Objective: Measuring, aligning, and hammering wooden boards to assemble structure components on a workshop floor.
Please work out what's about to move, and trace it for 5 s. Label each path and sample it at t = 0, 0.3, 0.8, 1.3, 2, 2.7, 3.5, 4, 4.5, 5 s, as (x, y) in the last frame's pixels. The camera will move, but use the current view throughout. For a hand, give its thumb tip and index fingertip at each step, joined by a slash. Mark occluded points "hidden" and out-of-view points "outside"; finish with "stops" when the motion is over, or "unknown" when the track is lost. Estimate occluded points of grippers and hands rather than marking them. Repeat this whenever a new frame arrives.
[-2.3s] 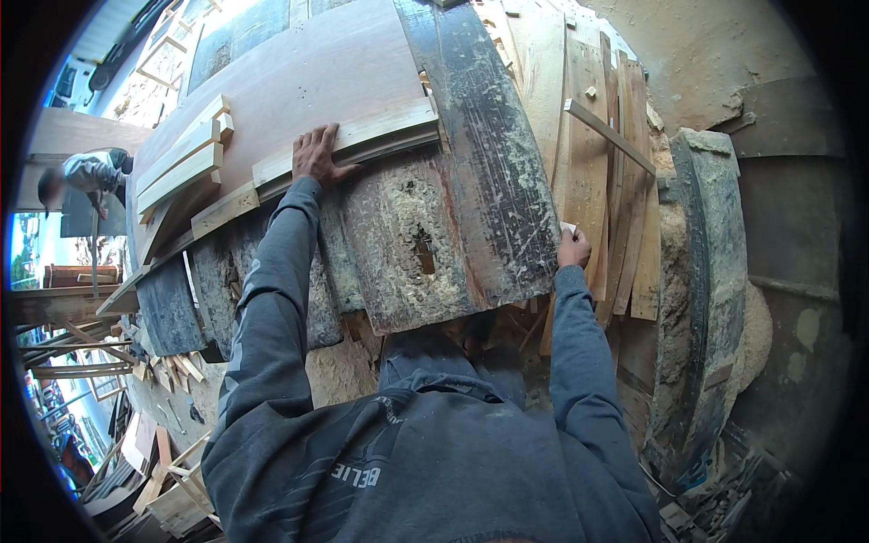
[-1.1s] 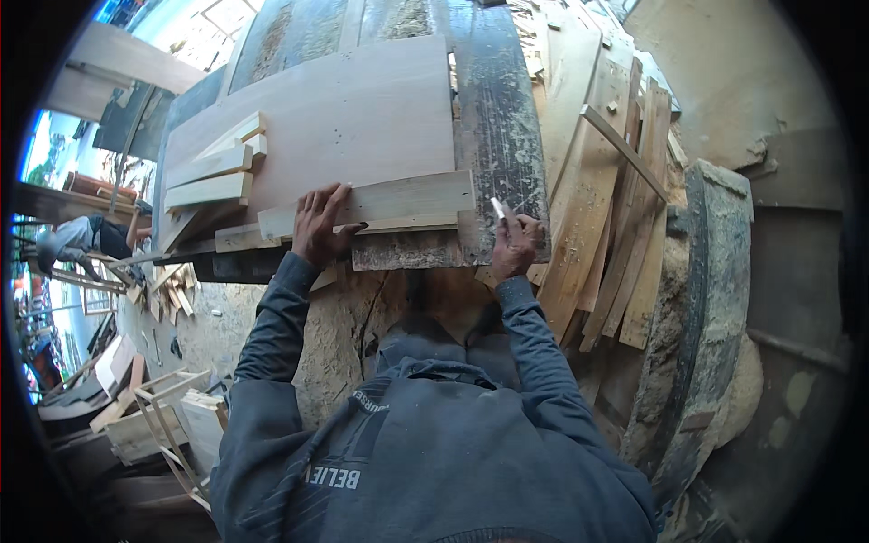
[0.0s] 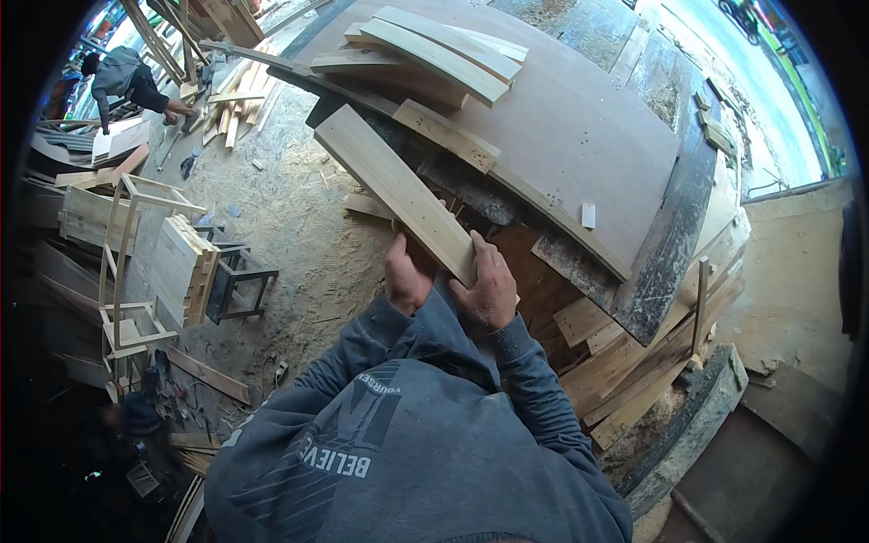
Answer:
bunch of pale wooden boards: (396, 193) (405, 67) (413, 38) (425, 52) (329, 84) (165, 192) (186, 291) (179, 292) (183, 282) (184, 283)
left hand: (394, 221)/(426, 200) (393, 165)/(420, 164) (342, 112)/(355, 117) (433, 64)/(453, 79) (341, 97)/(356, 98) (164, 203)/(173, 200) (196, 272)/(205, 289) (197, 290)/(202, 292) (197, 282)/(203, 292) (201, 295)/(208, 299)
right hand: (453, 282)/(473, 231) (454, 137)/(480, 104) (462, 82)/(467, 41) (445, 84)/(468, 56) (354, 116)/(385, 82) (174, 187)/(182, 170) (186, 271)/(176, 273) (192, 283)/(186, 283) (184, 262)/(176, 264) (167, 261)/(162, 259)

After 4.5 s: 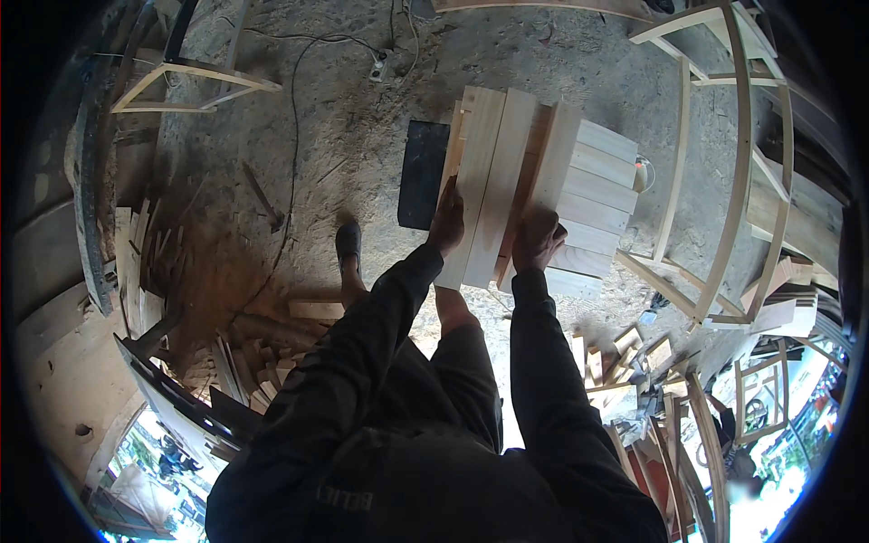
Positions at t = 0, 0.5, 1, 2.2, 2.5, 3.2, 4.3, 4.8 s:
pair of wooden boards with reddish grain: (244, 482) (244, 482) (244, 482) (244, 482) (251, 471) (270, 466) (419, 385) (547, 185)
left hand: (459, 197)/(452, 176) (442, 175)/(443, 165) (444, 158)/(447, 154) (376, 121)/(378, 115) (364, 300)/(373, 285) (265, 358)/(278, 349) (244, 176)/(251, 164) (241, 285)/(241, 279)
right hand: (521, 223)/(547, 212) (603, 199)/(625, 199) (608, 196)/(624, 194) (267, 385)/(276, 393) (249, 451)/(261, 472) (250, 451)/(257, 461) (399, 383)/(425, 399) (541, 210)/(575, 208)

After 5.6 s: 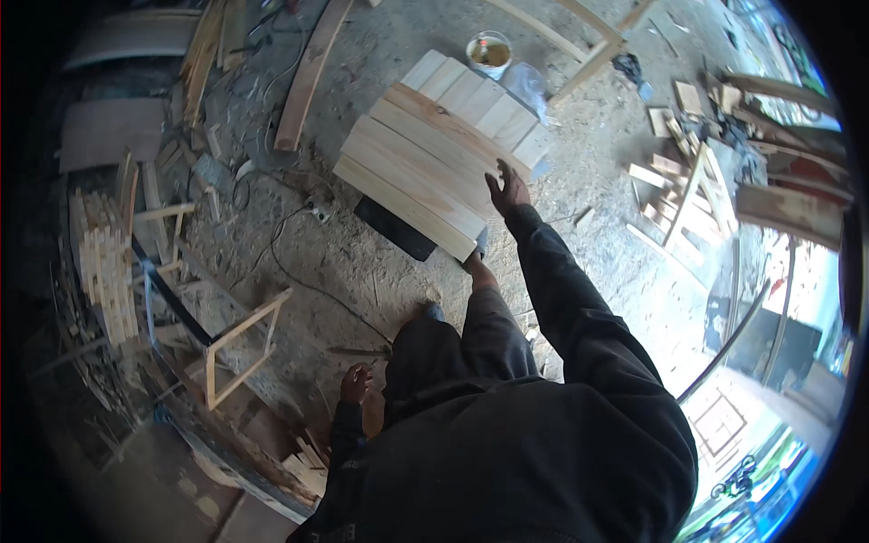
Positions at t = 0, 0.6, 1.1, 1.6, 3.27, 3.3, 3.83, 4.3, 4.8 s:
pair of pale wooden boards: (530, 522) (530, 522) (539, 500) (533, 505) (484, 92) (478, 90) (479, 112) (472, 110) (470, 103)
left hand: (362, 366)/(362, 362) (328, 314)/(330, 311) (377, 307)/(375, 296) (362, 323)/(358, 313) (359, 356)/(356, 352) (362, 358)/(360, 354) (387, 363)/(386, 361) (374, 346)/(374, 345) (385, 352)/(383, 350)
right hand: (488, 177)/(500, 162) (554, 479)/(571, 484) (530, 512)/(545, 519) (520, 507)/(538, 513) (498, 119)/(507, 77) (489, 117)/(497, 75) (482, 96)/(500, 62) (478, 142)/(484, 115) (495, 104)/(509, 89)

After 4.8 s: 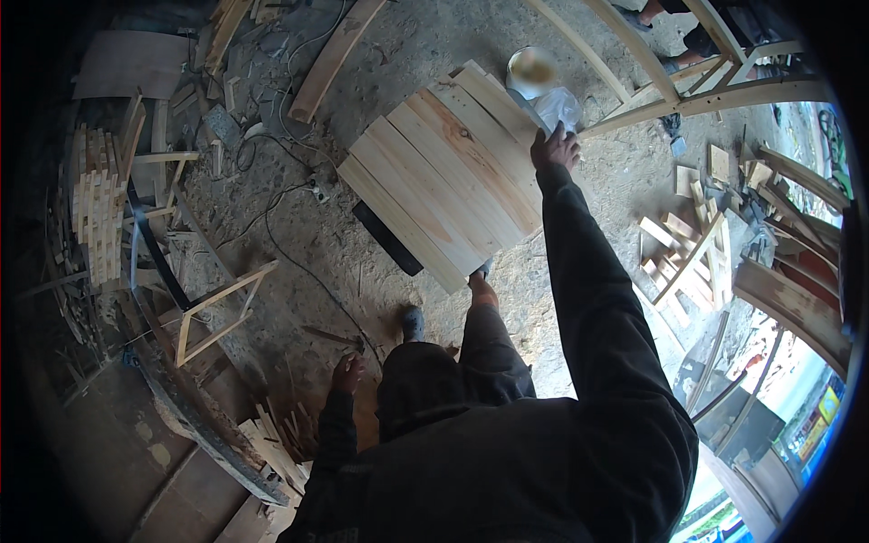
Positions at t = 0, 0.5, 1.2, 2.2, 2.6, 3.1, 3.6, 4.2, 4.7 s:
pair of pale wooden boards: (500, 125) (506, 107) stops
pair of pale wooden slats: hidden hidden outside (480, 538) outside (471, 232) (428, 174) (427, 168) (431, 165)
left hand: (357, 356)/(356, 352) (351, 322)/(350, 317) (354, 308)/(353, 297) (348, 329)/(348, 318) (379, 331)/(380, 319) (371, 290)/(390, 289) (340, 216)/(353, 219) (349, 191)/(360, 206) (356, 188)/(364, 190)
right hand: (526, 136)/(544, 123) (559, 250)/(561, 242) (482, 520)/(496, 530) (478, 527)/(499, 542) (584, 542)/outside (520, 176)/(518, 189) (446, 131)/(473, 111) (460, 93)/(486, 77) (469, 82)/(489, 73)

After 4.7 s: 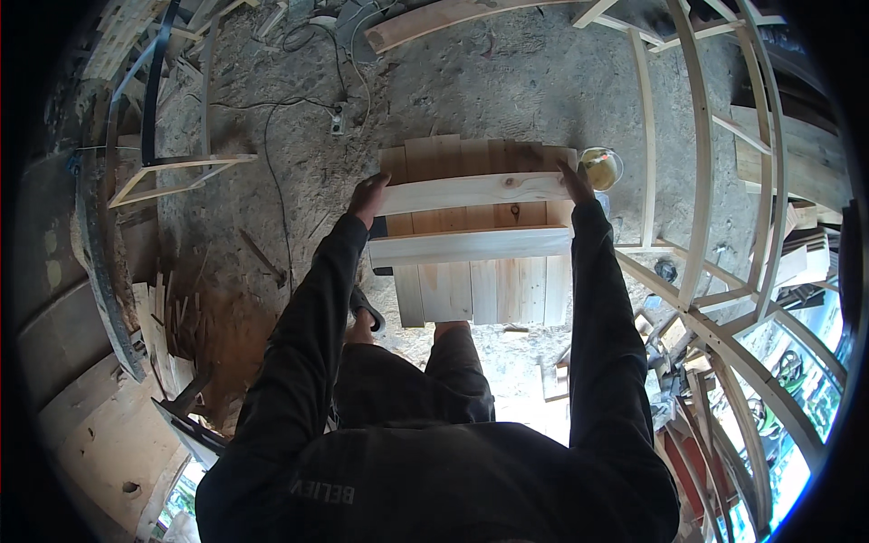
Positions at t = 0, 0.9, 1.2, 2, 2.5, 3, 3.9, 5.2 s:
pair of pale wooden slats: (471, 217) (474, 215) (473, 217) (471, 201) (450, 199) hidden hidden hidden
left hand: (385, 171)/(388, 173) (389, 162)/(389, 158) (391, 161)/(392, 161) (383, 204)/(394, 202) (228, 255)/(233, 253) (240, 293)/(245, 293) (258, 308)/(269, 307) (349, 397)/(356, 387)
right hand: (553, 159)/(572, 159) (572, 162)/(572, 160) (571, 165)/(571, 163) (589, 215)/(600, 222) (344, 204)/(345, 196) (315, 130)/(318, 126) (320, 111)/(322, 101) (201, 433)/(199, 431)

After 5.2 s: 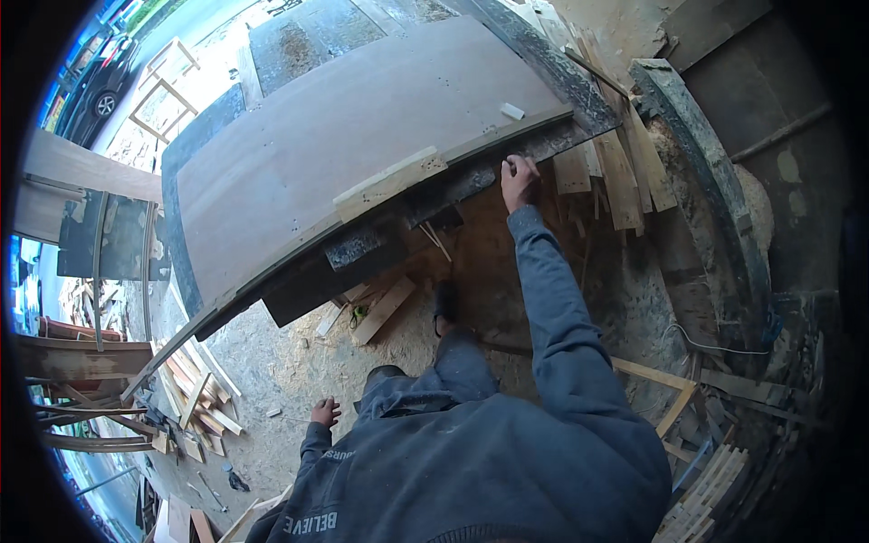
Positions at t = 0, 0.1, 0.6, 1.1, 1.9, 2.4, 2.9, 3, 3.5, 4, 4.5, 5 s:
small white wood block: (512, 111) (512, 111) (421, 135) (388, 183) (382, 182) (370, 149) (348, 137) (348, 140) (323, 143) (363, 252) (345, 270) (394, 331)
large plywood saw sled with wooden fence: (346, 143) (346, 143) (346, 143) (346, 143) (332, 149) (304, 128) (273, 118) (275, 122) (295, 127) (280, 208) (270, 220) (324, 222)
left hand: (330, 395)/(333, 398) (330, 385)/(334, 389) (337, 356)/(336, 355) (315, 267)/(307, 252) (288, 268)/(281, 250) (250, 248)/(236, 229) (217, 246)/(203, 222) (220, 250)/(206, 226) (211, 286)/(199, 264) (213, 406)/(185, 371) (195, 401)/(180, 379) (258, 351)/(257, 324)
right hand: (505, 164)/(511, 161) (507, 130)/(513, 128) (433, 140)/(433, 124) (405, 195)/(402, 161) (405, 191)/(376, 173) (388, 173)/(362, 141) (364, 165)/(344, 125) (361, 164)/(340, 125) (351, 166)/(312, 129) (404, 290)/(340, 229) (412, 301)/(324, 240) (422, 333)/(377, 316)

